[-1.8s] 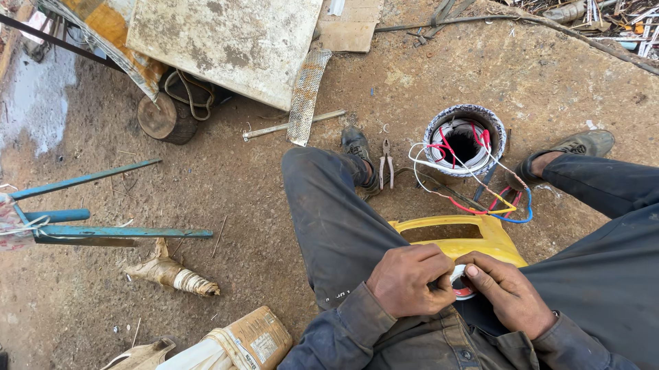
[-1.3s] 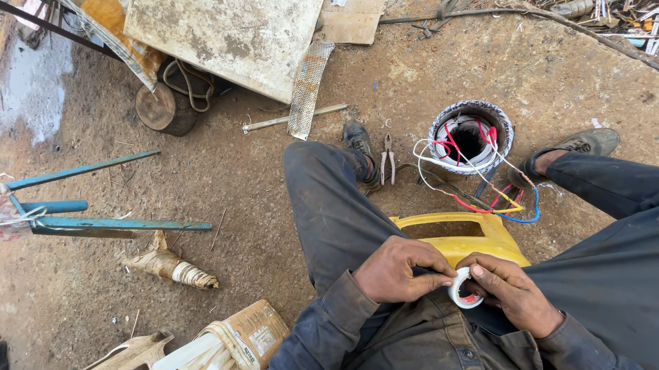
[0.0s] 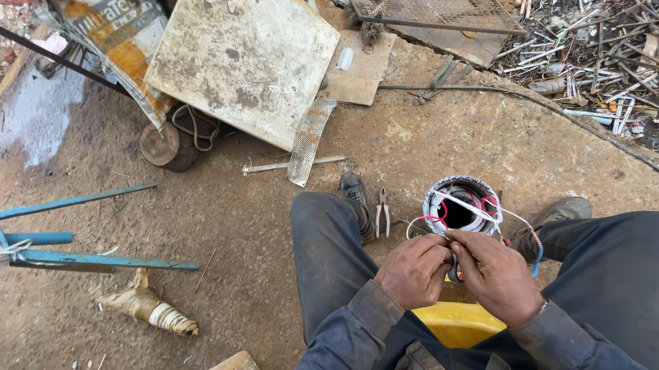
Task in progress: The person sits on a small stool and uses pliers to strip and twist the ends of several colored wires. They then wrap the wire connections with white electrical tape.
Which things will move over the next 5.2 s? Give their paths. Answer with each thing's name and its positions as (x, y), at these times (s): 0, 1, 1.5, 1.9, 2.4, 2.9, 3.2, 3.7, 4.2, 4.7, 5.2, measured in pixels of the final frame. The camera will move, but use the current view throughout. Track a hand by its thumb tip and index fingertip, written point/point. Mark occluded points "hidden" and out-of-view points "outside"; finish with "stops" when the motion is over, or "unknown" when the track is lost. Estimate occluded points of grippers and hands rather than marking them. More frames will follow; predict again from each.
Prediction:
white electrical tape roll: (454, 263) (444, 246) (454, 255) (456, 255) (470, 280) (459, 247) (452, 240) (467, 262) (460, 248) (455, 244) (474, 272)
bunch of colored lead wires: (468, 241) (459, 260) (466, 268) (468, 267) (474, 267) (469, 267) (469, 269) (477, 263) (470, 266) (470, 264) (481, 261)
left hand: (447, 268)/(452, 257) (444, 266)/(438, 262) (447, 274)/(446, 265) (452, 274)/(450, 266) (451, 270)/(452, 264) (454, 277)/(447, 237) (463, 256)/(465, 236) (466, 277)/(458, 247) (466, 268)/(460, 233) (462, 240)/(461, 237) (475, 299)/(474, 264)
right hand: (453, 250)/(449, 232) (443, 245)/(446, 253) (453, 241)/(455, 254) (458, 242)/(455, 249) (489, 252)/(482, 282) (470, 267)/(472, 258) (473, 269)/(470, 256) (480, 263)/(477, 256) (479, 270)/(474, 263) (478, 267)/(474, 254) (477, 254)/(471, 247)

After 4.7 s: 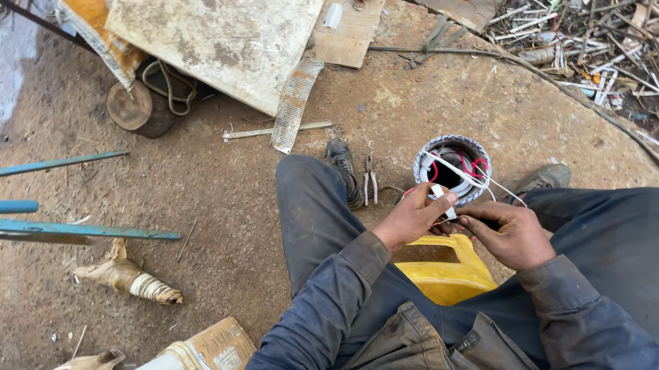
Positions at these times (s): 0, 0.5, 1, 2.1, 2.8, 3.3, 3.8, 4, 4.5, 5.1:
white electrical tape roll: (444, 201) (462, 226) (440, 197) (437, 198) hidden hidden hidden hidden (438, 188) (452, 215)
bunch of colored lead wires: (457, 220) (468, 217) (452, 216) (452, 216) hidden hidden hidden hidden (448, 204) (459, 200)
left hand: (451, 197)/(449, 196) (462, 251)/(463, 217) (452, 222)/(436, 178) (448, 222)/(430, 182) (458, 162)/(453, 150) (465, 160)/(459, 145) (446, 156)/(435, 134) (442, 153)/(427, 124) (449, 205)/(437, 169) (458, 227)/(452, 195)
right hand: (466, 222)/(462, 211) (465, 210)/(459, 204) (458, 216)/(454, 208) (459, 217)/(455, 213) (430, 179)/(429, 174) (435, 184)/(432, 179) unknown

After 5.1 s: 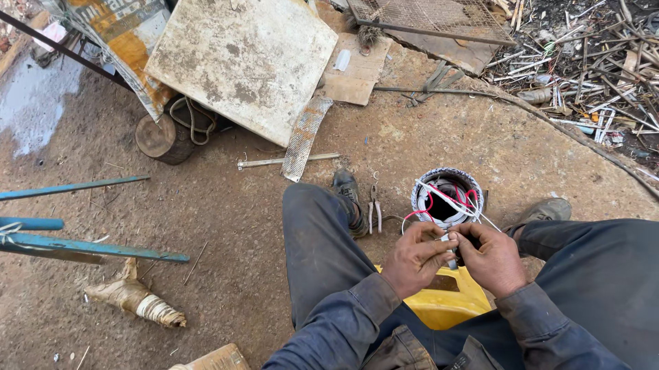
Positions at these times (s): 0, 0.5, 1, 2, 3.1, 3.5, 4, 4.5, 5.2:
white electrical tape roll: (450, 252) (428, 226) (449, 245) (450, 254) (445, 245) (435, 228) (455, 252) (433, 229) (447, 246)
left hand: (455, 264)/(448, 233) (448, 242)/(434, 212) (452, 262)/(445, 237) (453, 275)/(447, 245) (453, 262)/(439, 240) (449, 244)/(440, 222) (454, 273)/(444, 241) (446, 245)/(424, 207) (457, 269)/(446, 241)

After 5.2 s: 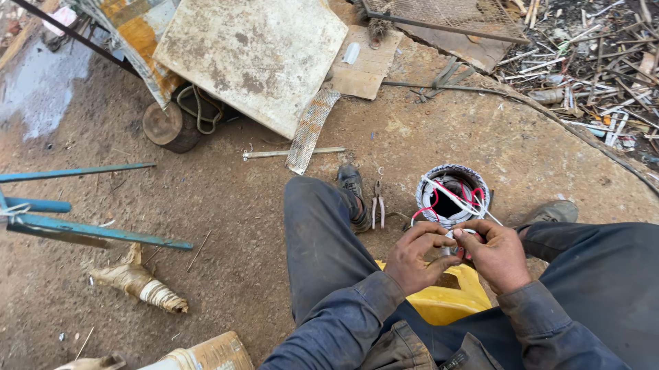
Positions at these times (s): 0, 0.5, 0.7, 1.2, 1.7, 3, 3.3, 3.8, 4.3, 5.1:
white electrical tape roll: (451, 243) (436, 221) (438, 225) (443, 249) (433, 221) (437, 226) (434, 228) (450, 238) (461, 251) (458, 209)
left hand: (460, 266)/(450, 237) (446, 241)/(422, 196) (452, 238)/(441, 210) (451, 263)/(452, 228) (451, 237)/(419, 197) (453, 241)/(430, 212) (455, 243)/(435, 206) (456, 248)/(443, 212) (445, 243)/(447, 217) (448, 237)/(441, 200)

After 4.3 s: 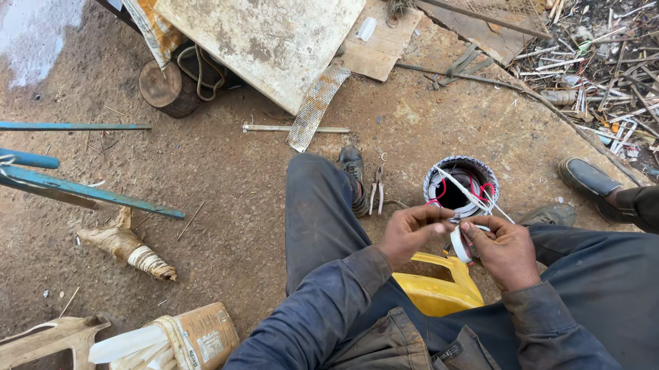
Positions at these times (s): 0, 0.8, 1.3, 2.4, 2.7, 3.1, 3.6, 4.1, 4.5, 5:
white electrical tape roll: (461, 245) (465, 202) (457, 221) (480, 206) (459, 246) (476, 210) (461, 215) (454, 252) (476, 215) (459, 227)
bunch of colored lead wires: (477, 228) (471, 229) (469, 233) (461, 223) (473, 234) (461, 227) (476, 237) (472, 243) (464, 235) (460, 247)
left hand: (447, 235)/(451, 209) (452, 229)/(449, 191) (457, 240)/(448, 230) (453, 230)/(454, 224) (453, 237)/(444, 228) (450, 235)/(453, 226) (461, 241)/(453, 227) (459, 237)/(444, 233) (459, 241)/(455, 231) (458, 258)/(455, 241)
right hand: (466, 227)/(462, 224) (463, 224)/(462, 213) (480, 244)/(478, 242) (470, 230)/(469, 218) (477, 257)/(469, 245) (465, 234)/(462, 223) (485, 232)/(483, 222) (472, 267)/(464, 252) (465, 236)/(467, 221) (478, 236)/(466, 240)

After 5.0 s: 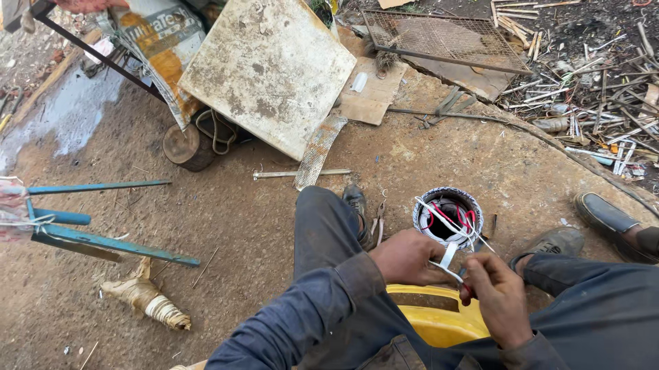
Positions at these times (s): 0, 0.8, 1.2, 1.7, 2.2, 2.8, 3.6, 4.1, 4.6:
white electrical tape roll: (449, 255) (466, 249) (448, 268) (435, 289) (476, 267) (493, 264) (470, 261) (460, 258) (443, 285)
bunch of colored lead wires: (454, 275) (460, 269) (458, 275) (454, 278) (455, 269) (467, 271) (458, 273) stops
left hand: (450, 286)/(447, 269) (460, 274)/(458, 261) (445, 284)/(439, 262) (450, 269)/(441, 270) (457, 270)/(453, 272) (467, 275)/(465, 273) (462, 282)/(458, 272) (460, 290)/(455, 270) (457, 267)/(444, 268)
right hand: (471, 263)/(462, 268) (463, 270)/(463, 260) (466, 292)/(463, 288) (440, 324)/(443, 299) (465, 291)/(463, 274) (476, 280)/(475, 263) (471, 276)/(462, 272) (475, 279)/(472, 269) (458, 308)/(449, 293)

